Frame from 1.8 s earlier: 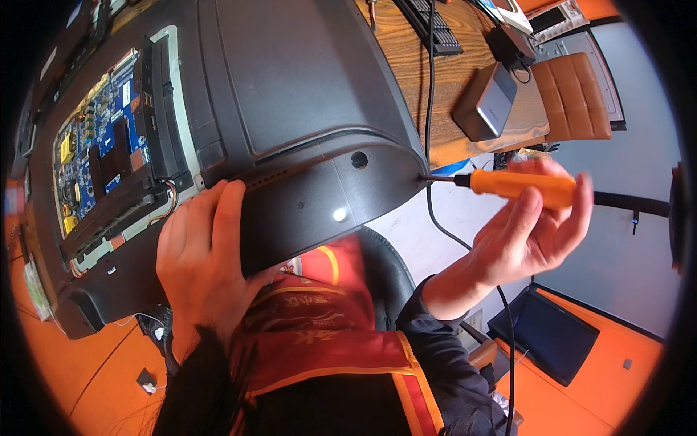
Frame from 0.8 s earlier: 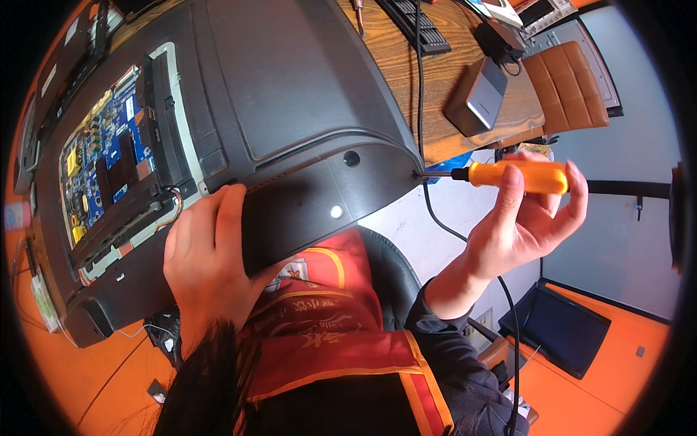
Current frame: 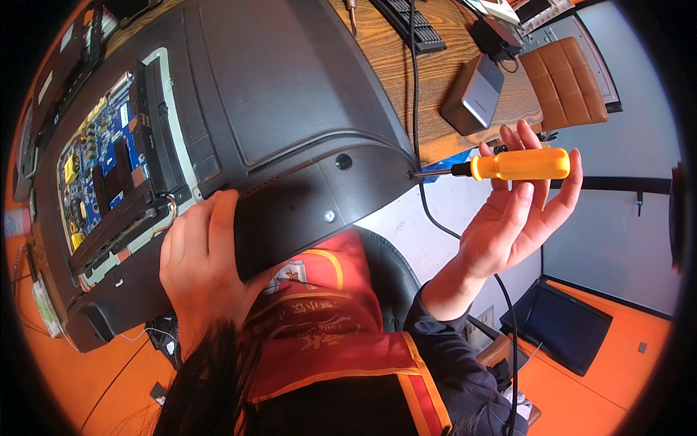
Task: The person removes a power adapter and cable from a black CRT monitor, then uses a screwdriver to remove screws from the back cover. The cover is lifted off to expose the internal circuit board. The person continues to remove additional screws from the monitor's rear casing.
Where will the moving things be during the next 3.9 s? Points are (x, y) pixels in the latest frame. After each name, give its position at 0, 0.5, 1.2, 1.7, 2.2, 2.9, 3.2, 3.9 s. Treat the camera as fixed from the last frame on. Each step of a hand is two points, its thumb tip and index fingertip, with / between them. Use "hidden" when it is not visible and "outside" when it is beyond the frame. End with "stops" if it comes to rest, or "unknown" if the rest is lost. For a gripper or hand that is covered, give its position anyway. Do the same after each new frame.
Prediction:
yellow-handled screwdriver: (499, 167) (498, 162) (499, 171) (500, 171) (516, 183) (500, 179) stops
right hand: (526, 175)/(574, 157) (500, 164)/(575, 155) (500, 170)/(572, 164) (510, 171)/(571, 167) (532, 177)/(586, 191) (492, 173)/(572, 177) (506, 172)/(573, 162) (514, 172)/(573, 170)

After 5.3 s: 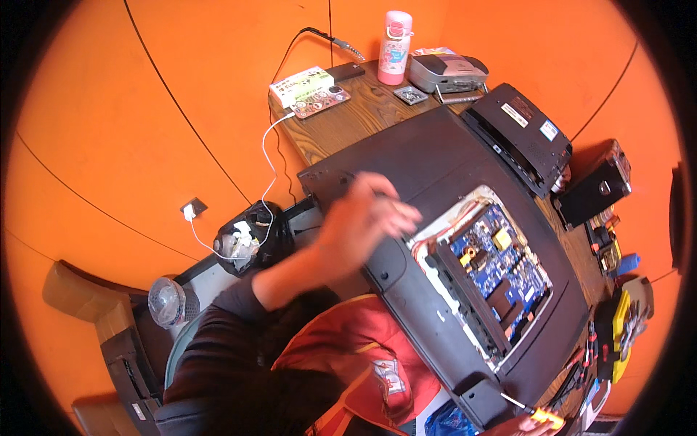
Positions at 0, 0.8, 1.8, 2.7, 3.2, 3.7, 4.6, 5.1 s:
yellow-handled screwdriver: (540, 414) (529, 418) outside outside (545, 385) (541, 376) (551, 384) (566, 348)
black monitor with exposed circuit board: (474, 251) (474, 251) (474, 251) (470, 267) (467, 257) (460, 251) (476, 241) (487, 260)
left hand: (391, 214)/(393, 202) (377, 93)/(373, 84) (419, 383)/(458, 356) (442, 400)/(493, 375) (462, 407)/(501, 388) (459, 410)/(499, 388) (441, 375)/(461, 362) (403, 290)/(401, 251)
right hand: (555, 419)/(561, 415) (545, 426)/(551, 423) outside outside (538, 382)/(551, 372) (536, 375)/(546, 370) (547, 380)/(553, 372) (562, 349)/(568, 344)

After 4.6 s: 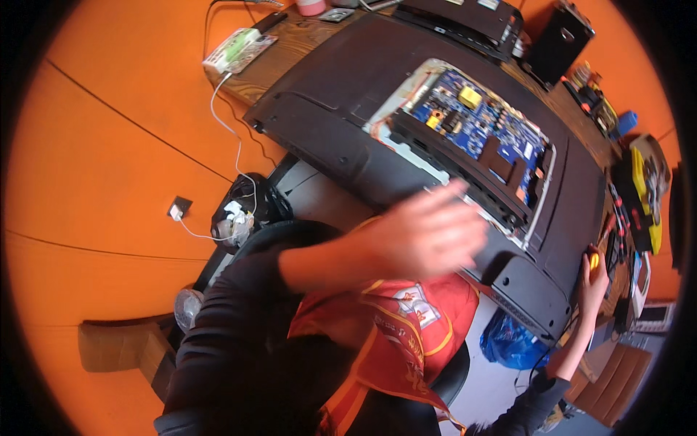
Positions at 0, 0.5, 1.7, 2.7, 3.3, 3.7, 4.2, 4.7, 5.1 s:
yellow-handled screwdriver: (594, 262) (595, 219) (595, 211) (604, 223) (603, 227) (603, 217) (603, 202) (598, 204) (593, 191)
black monitor with exposed circuit board: (463, 136) (476, 148) (481, 135) (500, 157) (499, 160) (508, 169) (483, 172) (471, 178) (461, 165)
left hand: (461, 266)/(477, 241) (379, 178)/(361, 139) (197, 358)/outside (227, 240)/(269, 218) (290, 170)/(299, 173) (255, 233)/(260, 196) (333, 186)/(355, 136) (331, 164)/(347, 147) (331, 184)/(348, 133)
right hand: (587, 258)/(591, 248) (592, 221)/(596, 214) (591, 212)/(599, 207) (602, 225)/(609, 219) (598, 228)/(607, 217) (602, 223)/(611, 209) (595, 204)/(599, 196) (592, 203)/(597, 198) (586, 191)/(593, 191)

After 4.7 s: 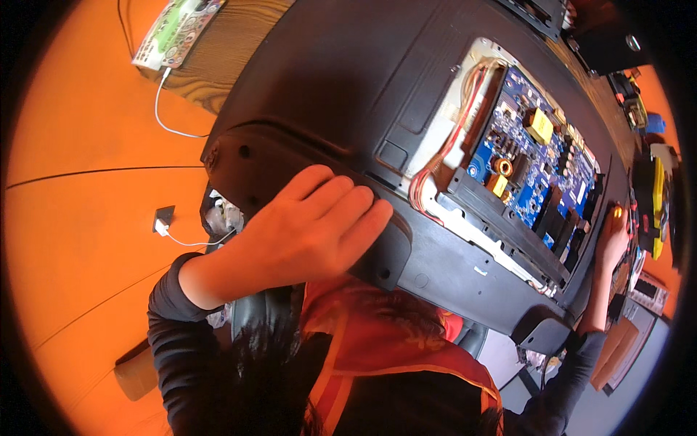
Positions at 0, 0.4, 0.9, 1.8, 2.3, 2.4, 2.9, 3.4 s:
yellow-handled screwdriver: (617, 214) (616, 201) (639, 258) (604, 360) (535, 349) (533, 335) (588, 278) (604, 292)
black monitor with exposed circuit board: (495, 163) (486, 149) (500, 144) (505, 159) stops
left hand: (351, 228)/(372, 204) (352, 246)/(376, 192) (355, 223)/(404, 178) (449, 295)/(510, 276) (501, 357)/(499, 359) (510, 352)/(505, 358) (506, 344)/(545, 319) (515, 331)/(550, 307)
right hand: (613, 211)/(618, 206) (610, 199)/(616, 199) (620, 255)/(626, 240) (607, 353)/(605, 337) (557, 340)/(589, 327) (535, 333)/(540, 329) (599, 258)/(593, 263) (605, 276)/(600, 275)

